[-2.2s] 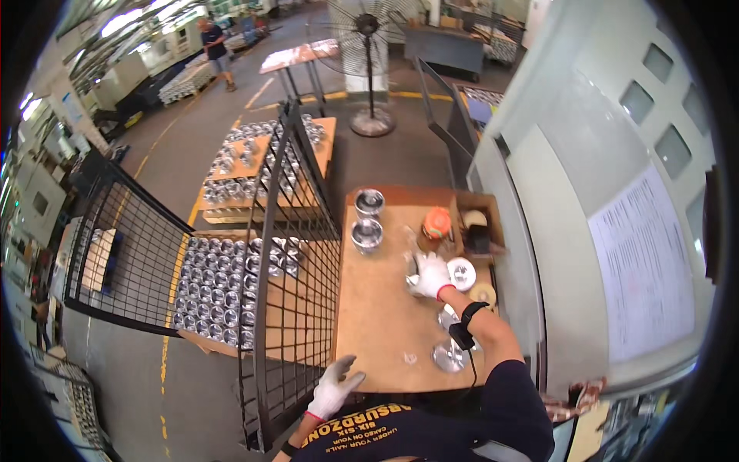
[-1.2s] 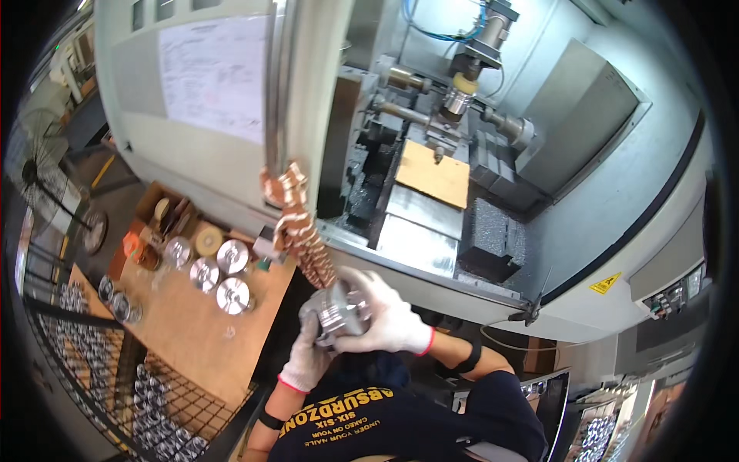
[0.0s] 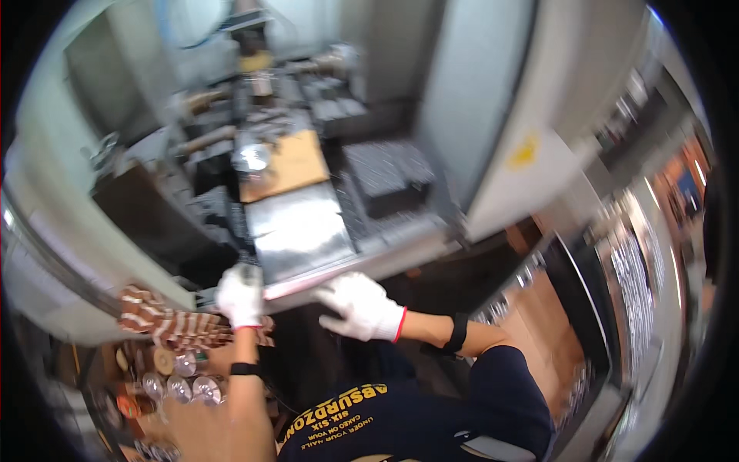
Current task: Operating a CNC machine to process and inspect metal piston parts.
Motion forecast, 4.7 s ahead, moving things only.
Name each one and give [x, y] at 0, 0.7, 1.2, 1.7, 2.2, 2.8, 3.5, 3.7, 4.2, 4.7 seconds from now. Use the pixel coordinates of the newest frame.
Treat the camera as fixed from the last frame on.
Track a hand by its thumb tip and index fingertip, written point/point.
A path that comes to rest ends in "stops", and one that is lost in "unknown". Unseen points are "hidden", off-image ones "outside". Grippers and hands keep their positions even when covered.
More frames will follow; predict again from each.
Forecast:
machined aluminum piston: hidden [579, 381] [579, 381] [578, 381] [571, 385] [514, 371] [515, 380] [544, 377] [462, 429] outside
machined aluminum piston: hidden [571, 394] [571, 394] [568, 392] [560, 393] [501, 375] [494, 373] [494, 373] hidden hidden
left hand: [254, 270]/[243, 269] [426, 384]/[428, 369] [471, 415]/[477, 394] [469, 408]/[473, 397] [467, 410]/[475, 386] [472, 405]/[481, 383] [480, 393]/[485, 379] [491, 394]/[495, 374] [406, 438]/[406, 427] outside
right hand: [326, 320]/[321, 295] [483, 412]/[486, 404] [555, 402]/[551, 403] [568, 388]/[570, 382] [558, 392]/[561, 388] [498, 374]/[502, 371] [510, 378]/[509, 373] [535, 378]/[537, 373] [470, 424]/[465, 412] outside

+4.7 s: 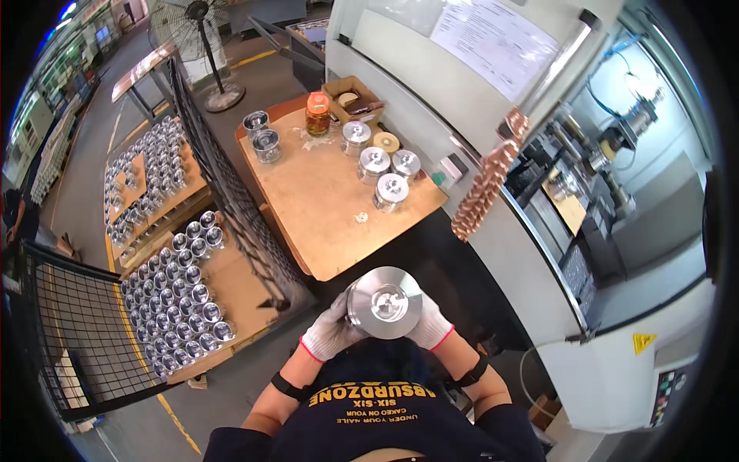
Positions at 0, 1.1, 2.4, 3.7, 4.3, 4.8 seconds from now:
machined aluminum piston: [385, 303] [317, 143] [321, 139] stops
machined aluminum piston: hidden hidden [448, 440] hidden [399, 284] [330, 225]
left hand: [341, 297]/[367, 288] [347, 257]/[326, 257] [411, 372]/[416, 354] [438, 383]/[428, 365] [376, 253]/[401, 251] [289, 230]/[315, 211]
right hand: [398, 292]/[383, 283] [317, 158]/[308, 133] [452, 433]/[453, 432] [488, 441]/[489, 440] [424, 287]/[413, 267] [352, 205]/[346, 212]

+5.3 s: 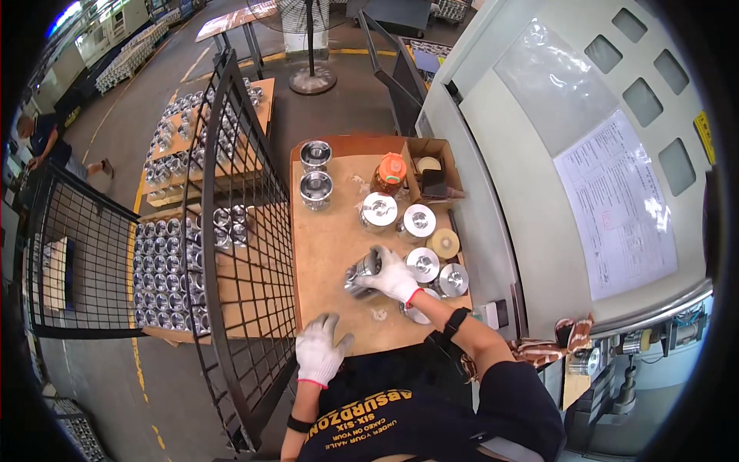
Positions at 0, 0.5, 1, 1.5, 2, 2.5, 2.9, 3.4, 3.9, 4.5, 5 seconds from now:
machined aluminum piston: [629, 343] [629, 343] [629, 343] [629, 343] [629, 343] [629, 343] [610, 362] [565, 414] [552, 423] stops
machined aluminum piston: [366, 275] [385, 249] stops
round yellow clamping pad: [645, 340] [645, 340] [645, 340] [645, 340] [645, 340] [621, 357] [561, 452] outside outside [494, 414] [503, 405]
air blow gun with hose: outside outside outside outside outside outside outside outside outside outside [594, 420]
left hand: [351, 337]/[336, 319] [352, 373]/[342, 358] [430, 405]/[434, 390] [537, 423]/[540, 414] [574, 352]/[574, 332] [601, 381]/[611, 366] [608, 381]/[628, 362] [557, 426]/[580, 409] [555, 438]/[551, 431] [513, 389]/[508, 414] [521, 378]/[522, 403]
right hand: [360, 276]/[372, 253] [369, 295]/[379, 266] [476, 418]/[482, 408] [565, 425]/[566, 416] [558, 422]/[558, 415] [623, 359]/[636, 367] [561, 451]/[574, 452] outside outside/[563, 459] outside [588, 414]/[586, 413]

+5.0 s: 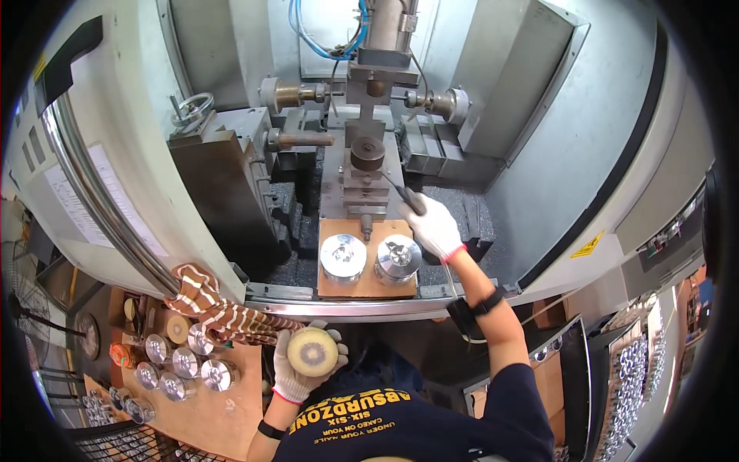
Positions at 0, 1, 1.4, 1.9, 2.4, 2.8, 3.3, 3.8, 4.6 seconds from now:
machined aluminum piston: [343, 259] [342, 257] [348, 235] [368, 142] stops
round yellow clamping pad: [312, 351] [276, 280] [277, 281] [276, 282] [277, 284] [281, 283] [362, 307] [369, 293] [370, 114]
air blow gun with hose: [411, 201] [512, 298] stops
left hand: [277, 329]/[321, 325] [251, 268]/[282, 256] [249, 270]/[279, 256] [250, 276]/[276, 258] [248, 278]/[276, 260] [254, 274]/[283, 257] [246, 359]/[270, 347] [248, 357]/[263, 351] [339, 289]/[328, 283]
right hand: [404, 203]/[411, 198] [357, 285]/[366, 245] [344, 237]/[354, 196] [360, 142]/[366, 112] [353, 137]/[359, 115] [343, 196]/[345, 157] [387, 273]/[349, 290] [391, 284]/[363, 273] [363, 127]/[382, 102]

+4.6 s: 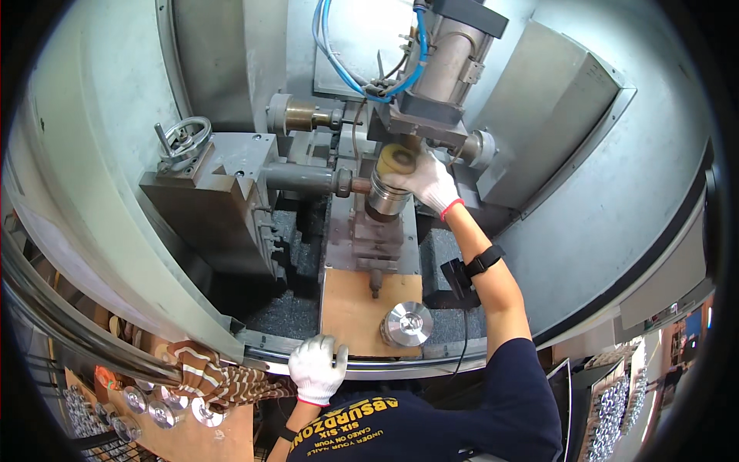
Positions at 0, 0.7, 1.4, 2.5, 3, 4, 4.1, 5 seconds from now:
machined aluminum piston: [406, 325] [409, 326] [437, 355] outside [147, 445] stops
machined aluminum piston: [162, 413] [162, 413] [162, 413] [162, 413] [162, 413] outside outside [357, 248]
left hand: [343, 348]/[332, 342] [367, 358]/[364, 320] [429, 366]/[390, 318] outside outside outside outside [302, 406]/[305, 382]
right hand: [387, 178]/[410, 146] [638, 337]/[631, 337] [549, 376]/[544, 389] outside [169, 447]/[157, 446] outside outside [348, 256]/[370, 212]

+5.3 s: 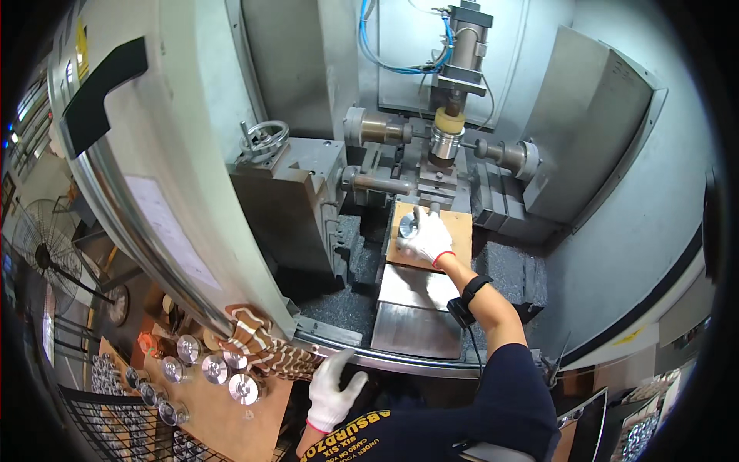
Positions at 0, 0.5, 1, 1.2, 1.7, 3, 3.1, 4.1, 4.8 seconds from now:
machined aluminum piston: hidden hidden [575, 413] [575, 413] [575, 413] [568, 412] [567, 413] hidden outside
machined aluminum piston: hidden hidden [558, 421] [558, 421] [558, 421] [552, 418] [552, 418] hidden outside
left hand: [363, 373]/[351, 352] [374, 348]/[367, 335] [386, 391]/[387, 370] [433, 459]/[448, 446] [498, 440]/[504, 416] [501, 437]/[494, 432] [501, 437]/[494, 433] outside outside
right hand: [402, 244]/[420, 207] [425, 387]/[441, 357] outside outside outside [554, 417]/[557, 412] [554, 417]/[556, 412] outside outside

